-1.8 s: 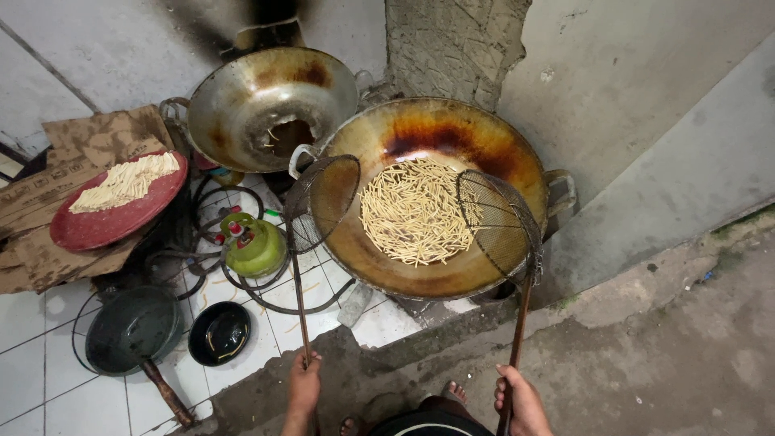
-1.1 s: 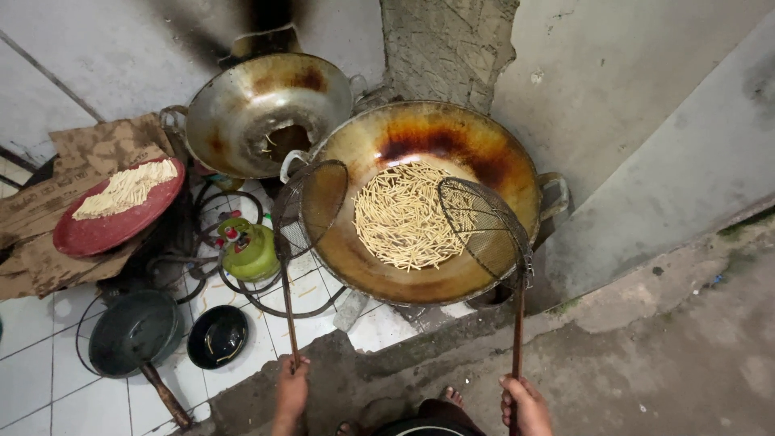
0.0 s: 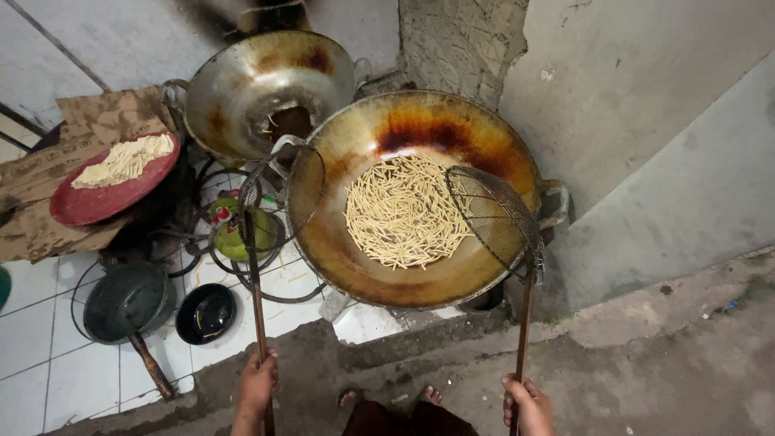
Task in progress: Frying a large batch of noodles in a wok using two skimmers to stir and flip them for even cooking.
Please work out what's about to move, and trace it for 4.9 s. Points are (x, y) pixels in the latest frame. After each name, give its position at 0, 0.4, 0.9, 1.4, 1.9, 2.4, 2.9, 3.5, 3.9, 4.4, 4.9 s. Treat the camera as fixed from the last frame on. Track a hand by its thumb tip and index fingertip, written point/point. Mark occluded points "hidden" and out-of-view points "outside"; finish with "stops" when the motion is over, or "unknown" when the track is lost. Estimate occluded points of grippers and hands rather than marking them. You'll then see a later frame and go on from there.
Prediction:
fine-mesh skimmer with thin handle: (274, 203) (277, 204) (298, 204) (277, 205) (266, 204) (266, 204) stops
wire skimmer with thick wooden handle: (499, 225) (496, 226) (453, 230) (367, 253) (368, 234) (371, 219) (362, 220) (403, 203) (392, 198) (423, 192) (426, 177)
left hand: (273, 357)/(276, 355) (275, 353)/(276, 352) (281, 356)/(278, 350) (254, 367)/(255, 361) (240, 366)/(243, 362) (247, 365)/(249, 360) (256, 360)/(257, 358) (262, 362)/(262, 363) (272, 362)/(267, 359) stops
right hand: (505, 376)/(506, 383) (505, 377)/(507, 378) (496, 380)/(513, 369) (417, 367)/(424, 358) (393, 317)/(399, 312) (395, 304)/(400, 302) (399, 302)/(401, 300) (423, 285)/(438, 267) (429, 281)/(435, 274) (440, 275)/(455, 266) (458, 267)/(466, 264)

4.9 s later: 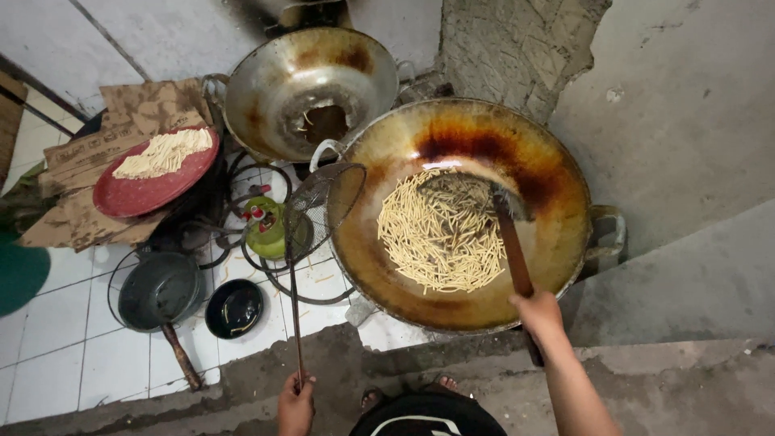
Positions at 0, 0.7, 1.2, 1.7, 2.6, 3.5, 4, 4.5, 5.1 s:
fine-mesh skimmer with thin handle: (317, 216) (316, 215) (315, 215) (299, 220) (323, 208) (365, 206) (331, 201) stops
wire skimmer with thick wooden handle: (482, 200) (482, 204) (468, 224) (446, 240) (440, 224) (471, 259) (529, 259) (526, 263) (536, 262)
left hand: (310, 377)/(311, 378) (316, 379)/(313, 378) (309, 384)/(312, 383) (307, 381)/(311, 382) (310, 373)/(307, 376) (325, 369)/(322, 357) (297, 367)/(297, 361) (292, 366)/(292, 357) (297, 363)/(300, 360)
right hand: (513, 299)/(519, 295) (495, 287)/(511, 291) (500, 341)/(508, 329) (472, 341)/(485, 326) (463, 312)/(475, 303) (501, 399)/(507, 402) (546, 419)/(547, 429) (542, 424)/outside (546, 416)/(551, 431)

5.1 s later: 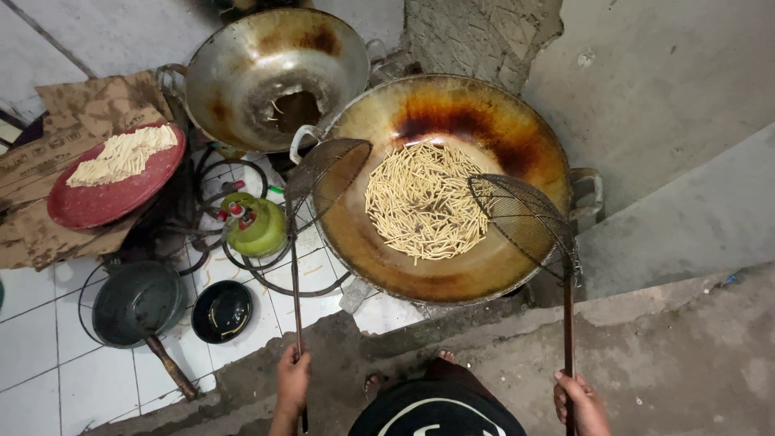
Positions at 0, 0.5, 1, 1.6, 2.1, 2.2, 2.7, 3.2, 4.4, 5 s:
wire skimmer with thick wooden handle: (533, 226) (534, 227) (534, 226) (530, 221) (536, 220) (535, 220) (543, 219) stops
right hand: (557, 369)/(563, 382) (557, 368)/(568, 390) (555, 368)/(566, 385) (541, 353)/(544, 367) (530, 347)/(535, 363) (530, 347)/(536, 363) (532, 344)/(539, 357) (531, 339)/(537, 354) stops

